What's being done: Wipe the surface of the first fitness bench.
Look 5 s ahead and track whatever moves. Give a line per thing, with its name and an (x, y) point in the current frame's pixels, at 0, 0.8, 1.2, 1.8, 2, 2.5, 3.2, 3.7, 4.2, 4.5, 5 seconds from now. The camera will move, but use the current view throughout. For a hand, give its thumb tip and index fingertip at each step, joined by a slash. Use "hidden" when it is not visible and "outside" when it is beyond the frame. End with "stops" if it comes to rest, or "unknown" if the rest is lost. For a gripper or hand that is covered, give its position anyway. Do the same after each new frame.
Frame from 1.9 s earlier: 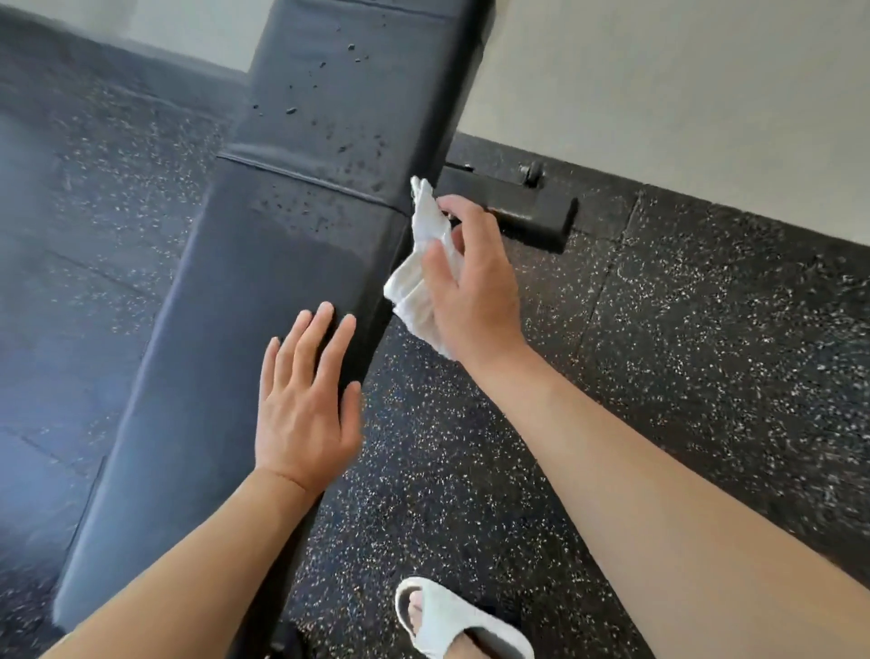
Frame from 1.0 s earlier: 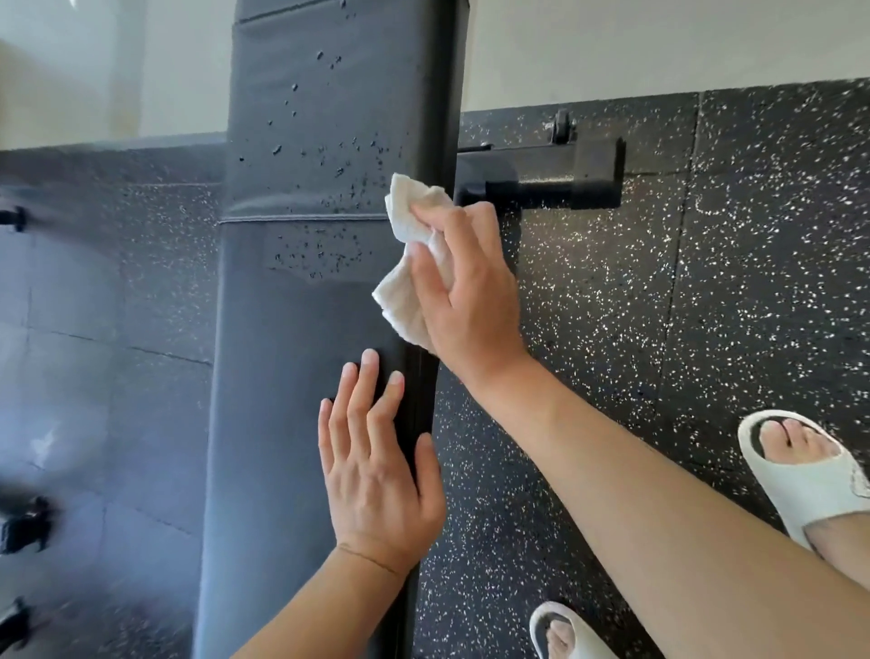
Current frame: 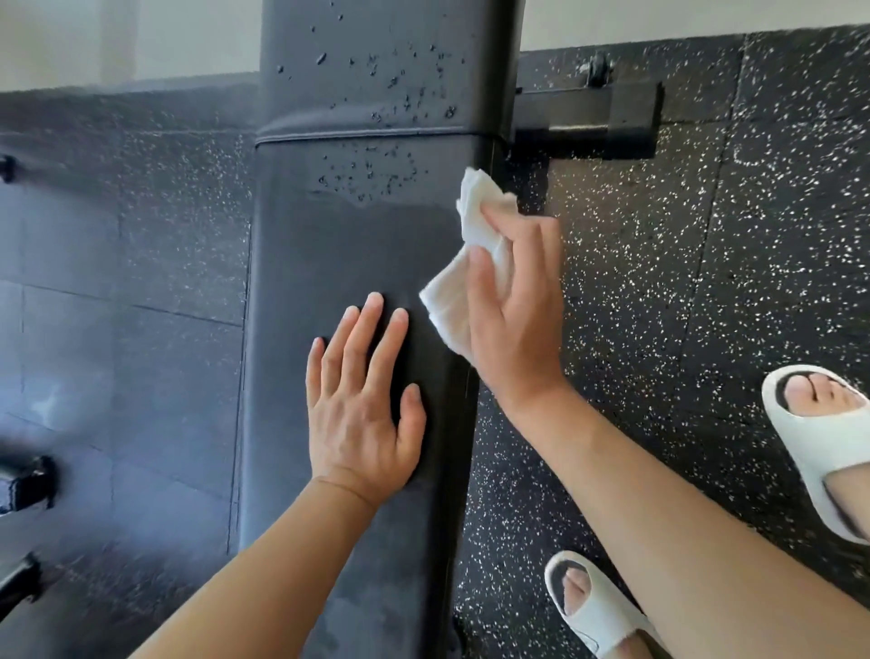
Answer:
white cleaning cloth: (469, 261) (476, 234) (458, 422) (449, 519) (455, 418) outside (459, 337) (432, 328) (445, 331) (402, 290) (297, 238)
right hand: (487, 248)/(490, 217) (496, 218)/(499, 189) (469, 407)/(472, 372) (459, 508)/(464, 471) (473, 409)/(481, 381) outside/(452, 629) (474, 326)/(485, 295) (437, 319)/(431, 289) (425, 312)/(399, 292) (385, 273)/(374, 260) (266, 223)/(263, 220)

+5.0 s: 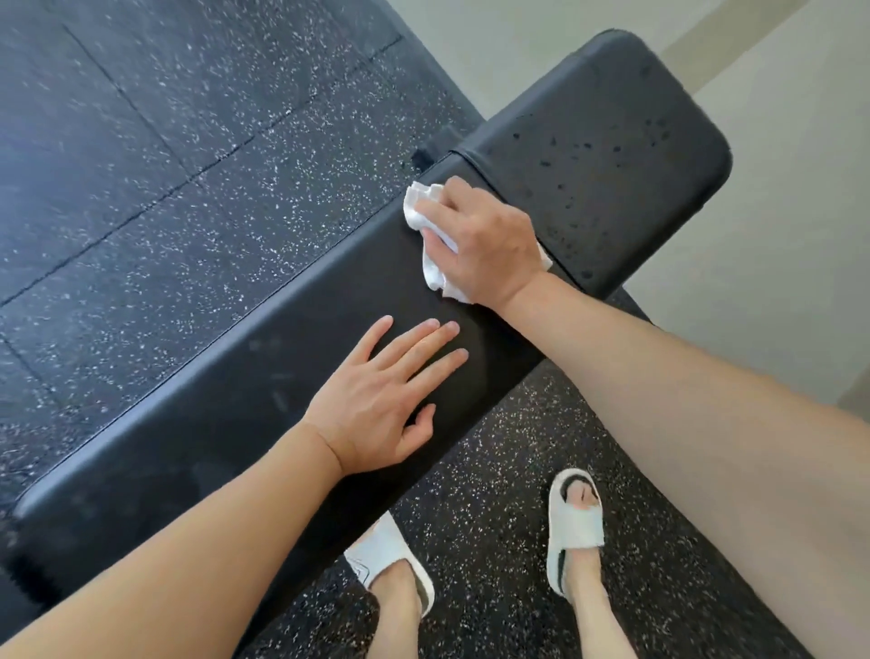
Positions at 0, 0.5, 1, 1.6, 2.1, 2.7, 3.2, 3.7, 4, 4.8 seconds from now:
white cleaning cloth: (442, 245) (489, 293) (485, 268) (505, 284) (438, 199) (424, 190) (515, 320) (428, 204) (426, 201) (431, 213)
left hand: (426, 404)/(455, 349) (430, 365)/(454, 341) (432, 298)/(428, 247) (432, 296)/(422, 245) (432, 298)/(420, 247) (432, 297)/(419, 246) (432, 296)/(423, 244) (434, 298)/(416, 249) (434, 297)/(416, 256) (438, 299)/(420, 262)
right hand: (438, 219)/(428, 207) (485, 278)/(473, 260) (477, 250)/(470, 234) (499, 266)/(487, 252) (423, 172)/(422, 164) (405, 163)/(409, 155) (509, 307)/(509, 299) (413, 184)/(416, 176) (410, 185)/(414, 174) (421, 208)/(419, 196)

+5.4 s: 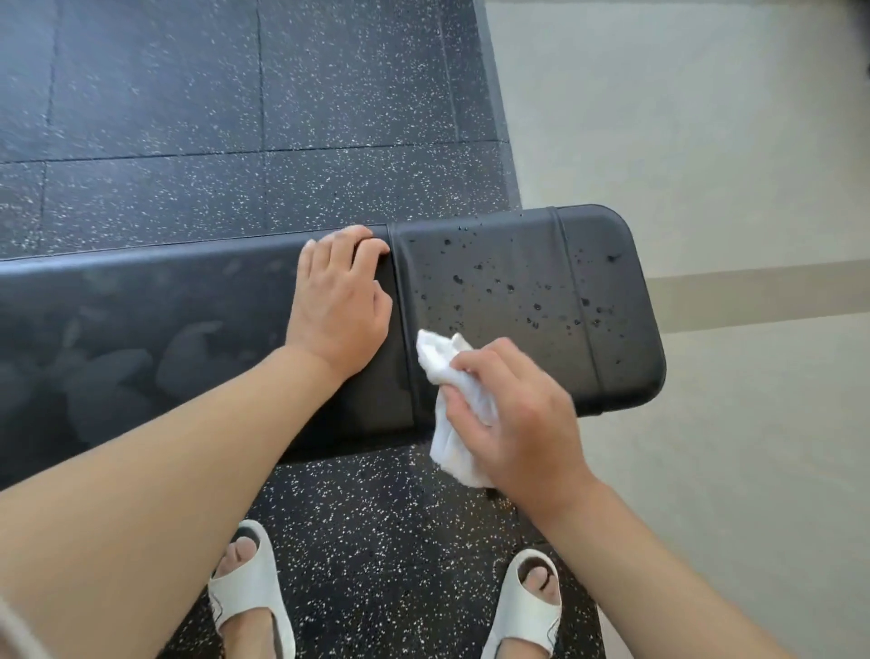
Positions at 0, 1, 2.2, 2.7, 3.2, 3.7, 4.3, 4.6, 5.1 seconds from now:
white cleaning cloth: (459, 405) (419, 250) (438, 252) (512, 317) (505, 295) (501, 362) (438, 237) (503, 235) (424, 235)
right hand: (456, 380)/(463, 370) (411, 228)/(419, 222) (434, 232)/(440, 233) (512, 299)/(516, 292) (504, 282)/(503, 270) (497, 346)/(498, 342) (430, 199)/(436, 199) (504, 209)/(510, 214) (416, 197)/(430, 210)

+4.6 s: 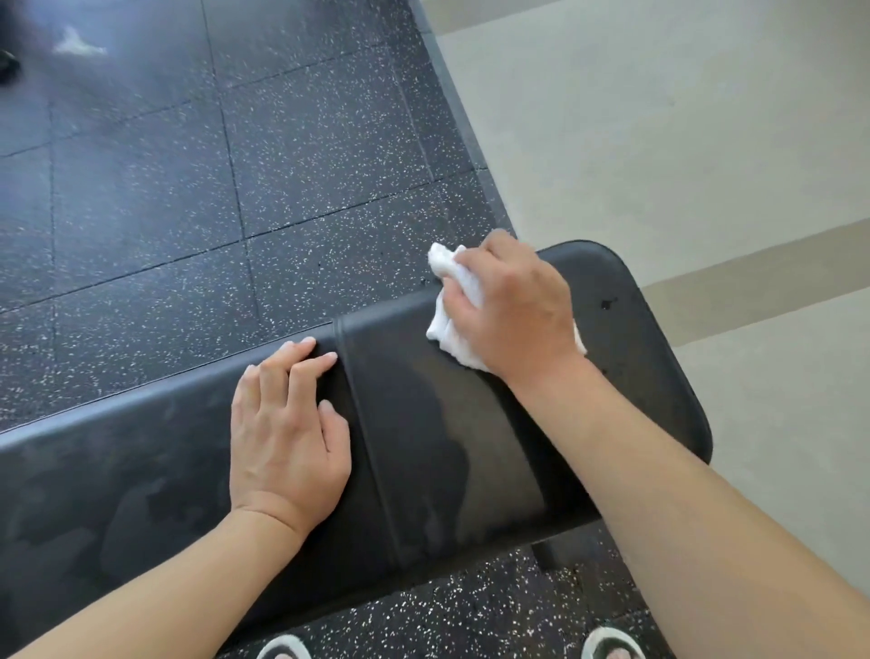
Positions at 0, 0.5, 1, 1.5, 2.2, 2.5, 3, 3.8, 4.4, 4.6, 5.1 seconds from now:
white cleaning cloth: (465, 306) (375, 325) (343, 327) (468, 290) (446, 378) (385, 507) (429, 479) (392, 592) (575, 458) (438, 495) (467, 347)
right hand: (458, 278)/(469, 279) (356, 286)/(379, 293) (307, 299)/(332, 311) (430, 248)/(451, 264) (449, 349)/(460, 340) (390, 482)/(396, 460) (446, 456)/(456, 449) (400, 579)/(430, 577) (595, 459)/(615, 457) (454, 480)/(467, 474) (469, 318)/(478, 307)

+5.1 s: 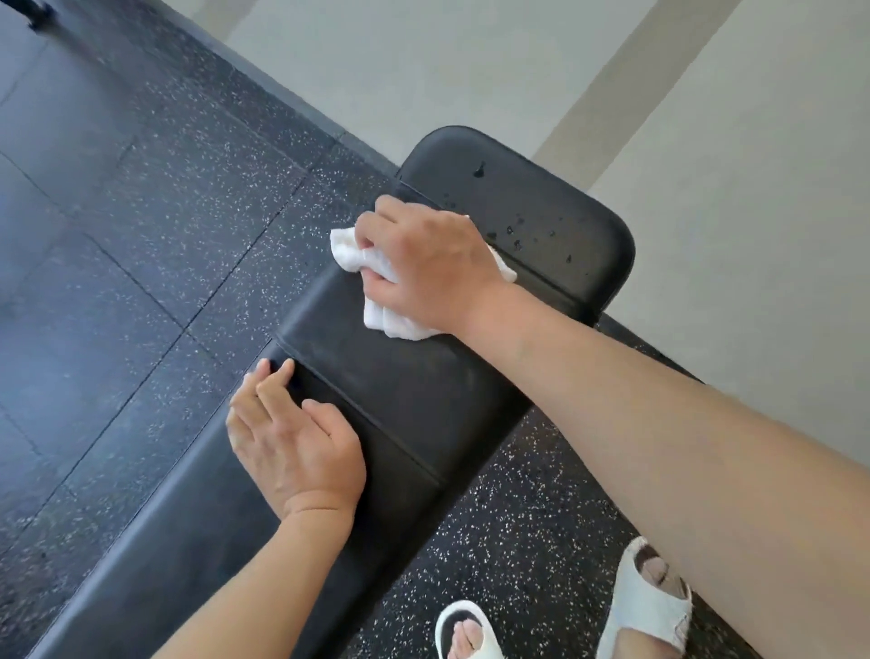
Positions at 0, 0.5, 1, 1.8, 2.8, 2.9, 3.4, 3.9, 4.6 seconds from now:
white cleaning cloth: (389, 283) (405, 354) (329, 285) (572, 289) (558, 257) (500, 219) (477, 207) (412, 153) (484, 141)
left hand: (306, 408)/(287, 375) (303, 406)/(285, 375) (305, 408)/(288, 375) (403, 240)/(383, 202) (404, 243)/(382, 205) (405, 243)/(381, 205) (403, 244)/(380, 204) (407, 249)/(381, 208) (408, 253)/(381, 210)
right hand: (371, 257)/(376, 244) (398, 339)/(395, 322) (309, 265)/(322, 254) (562, 274)/(561, 258) (542, 237)/(537, 232) (484, 196)/(486, 192) (463, 190)/(469, 191) (369, 144)/(380, 147) (452, 131)/(457, 115)

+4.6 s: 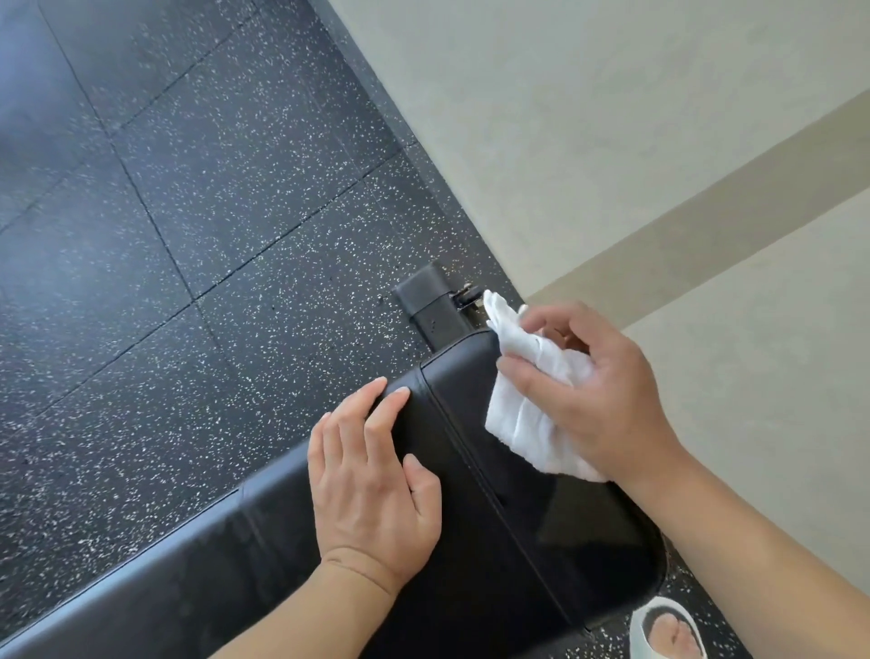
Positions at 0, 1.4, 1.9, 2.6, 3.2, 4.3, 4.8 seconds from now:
white cleaning cloth: (538, 394) (610, 602) (635, 597) (478, 421) (480, 379) (480, 438) outside
left hand: (409, 462)/(396, 393) (407, 460)/(390, 391) (407, 466)/(394, 394) (406, 465)/(400, 399) (406, 460)/(396, 395) (407, 464)/(397, 399) outside
right hand: (505, 364)/(520, 337) (605, 591)/(631, 573) (662, 573)/(680, 561) (467, 409)/(456, 387) (476, 356)/(486, 350) (468, 428)/(489, 409) outside

